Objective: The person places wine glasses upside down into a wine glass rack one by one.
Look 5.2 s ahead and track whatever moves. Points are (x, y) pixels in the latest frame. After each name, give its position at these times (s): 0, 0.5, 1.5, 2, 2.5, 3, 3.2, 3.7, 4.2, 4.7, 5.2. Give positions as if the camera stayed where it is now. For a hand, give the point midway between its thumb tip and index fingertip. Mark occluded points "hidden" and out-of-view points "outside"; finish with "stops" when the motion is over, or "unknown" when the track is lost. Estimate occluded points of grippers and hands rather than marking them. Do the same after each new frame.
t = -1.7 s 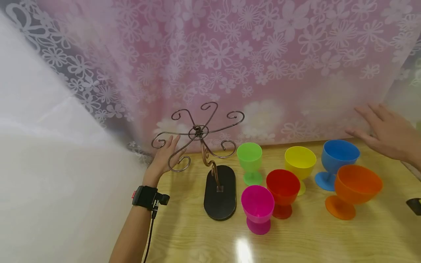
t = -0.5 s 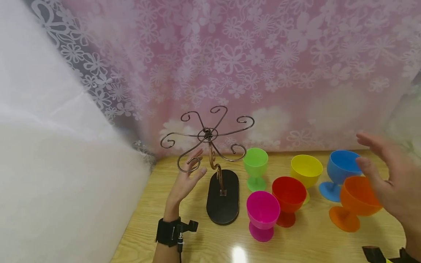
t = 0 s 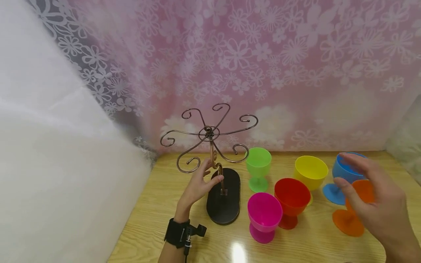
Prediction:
pink plastic wine glass: (264, 216) (264, 216) (264, 216) (261, 213) (257, 214) (260, 204) (269, 198) (272, 191) (264, 188) (258, 186) (266, 191)
left hand: (223, 166) (229, 165) (225, 165) (225, 165) (224, 165) (223, 166) (220, 175) (242, 189) (256, 186) stops
right hand: (339, 167) (300, 199) (274, 216) (264, 210) (256, 209) (267, 203) (280, 196) (285, 196) (276, 199) (271, 194) (272, 197)

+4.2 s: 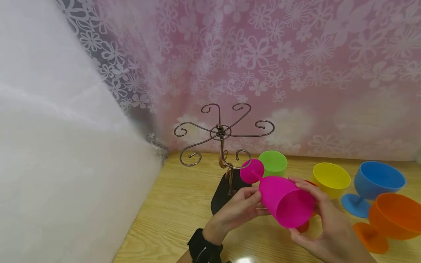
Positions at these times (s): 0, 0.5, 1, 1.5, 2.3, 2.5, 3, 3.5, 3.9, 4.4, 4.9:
pink plastic wine glass: (280, 195) (273, 192) (281, 197) (283, 197) (264, 174) (258, 172) (248, 173) (241, 183) (251, 183) (239, 178) (224, 179)
left hand: (272, 192) (271, 188) (272, 190) (271, 192) (235, 174) (236, 170) (235, 168) (236, 170) (236, 169) (234, 170) (232, 172)
right hand: (294, 208) (289, 202) (288, 205) (289, 206) (270, 181) (263, 180) (251, 181) (245, 191) (254, 191) (245, 184) (237, 189)

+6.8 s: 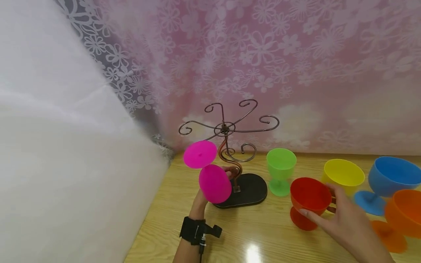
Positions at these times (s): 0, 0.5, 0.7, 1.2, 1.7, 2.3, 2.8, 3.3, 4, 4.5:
red plastic wine glass: (309, 202) (288, 190) (284, 188) (277, 191) (278, 195) (282, 214) (288, 196) (284, 177) (252, 170) (247, 179)
right hand: (313, 193) (297, 190) (294, 192) (289, 197) (289, 193) (283, 210) (289, 194) (287, 179) (257, 169) (252, 179)

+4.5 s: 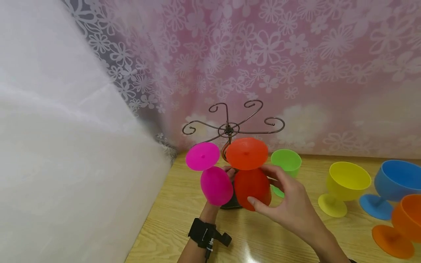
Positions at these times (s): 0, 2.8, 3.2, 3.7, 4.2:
metal wine glass rack with black base: (232, 160) (244, 161) stops
red plastic wine glass: (251, 180) (240, 181) stops
orange plastic wine glass: (405, 224) (356, 214) (333, 198) (313, 197) (313, 199)
right hand: (256, 181) (366, 207) (351, 201) (330, 204) (327, 204)

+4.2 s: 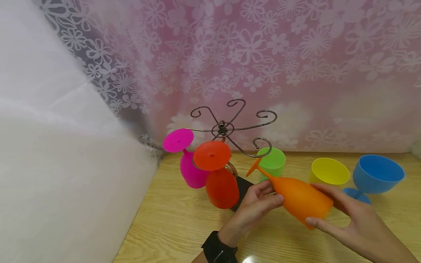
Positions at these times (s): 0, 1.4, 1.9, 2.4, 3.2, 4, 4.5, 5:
orange plastic wine glass: (295, 197) (308, 181) (294, 174) (279, 164) (257, 169) (257, 172) (243, 174) (238, 176)
right hand: (310, 200) (312, 190) (300, 181) (284, 172) (264, 176) (262, 181) (249, 181) (244, 184)

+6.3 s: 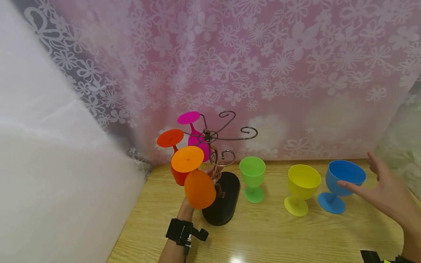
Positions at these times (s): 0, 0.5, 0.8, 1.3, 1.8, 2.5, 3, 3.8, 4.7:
blue plastic wine glass: (342, 183) (342, 182) (353, 178) (372, 161) (323, 169) (272, 185) (266, 186) (275, 195) (260, 176)
left hand: (222, 171) (218, 181) unknown
right hand: (355, 165) (352, 173) (362, 170) (379, 162) (338, 176) (289, 193) (284, 189) (278, 203) (263, 185)

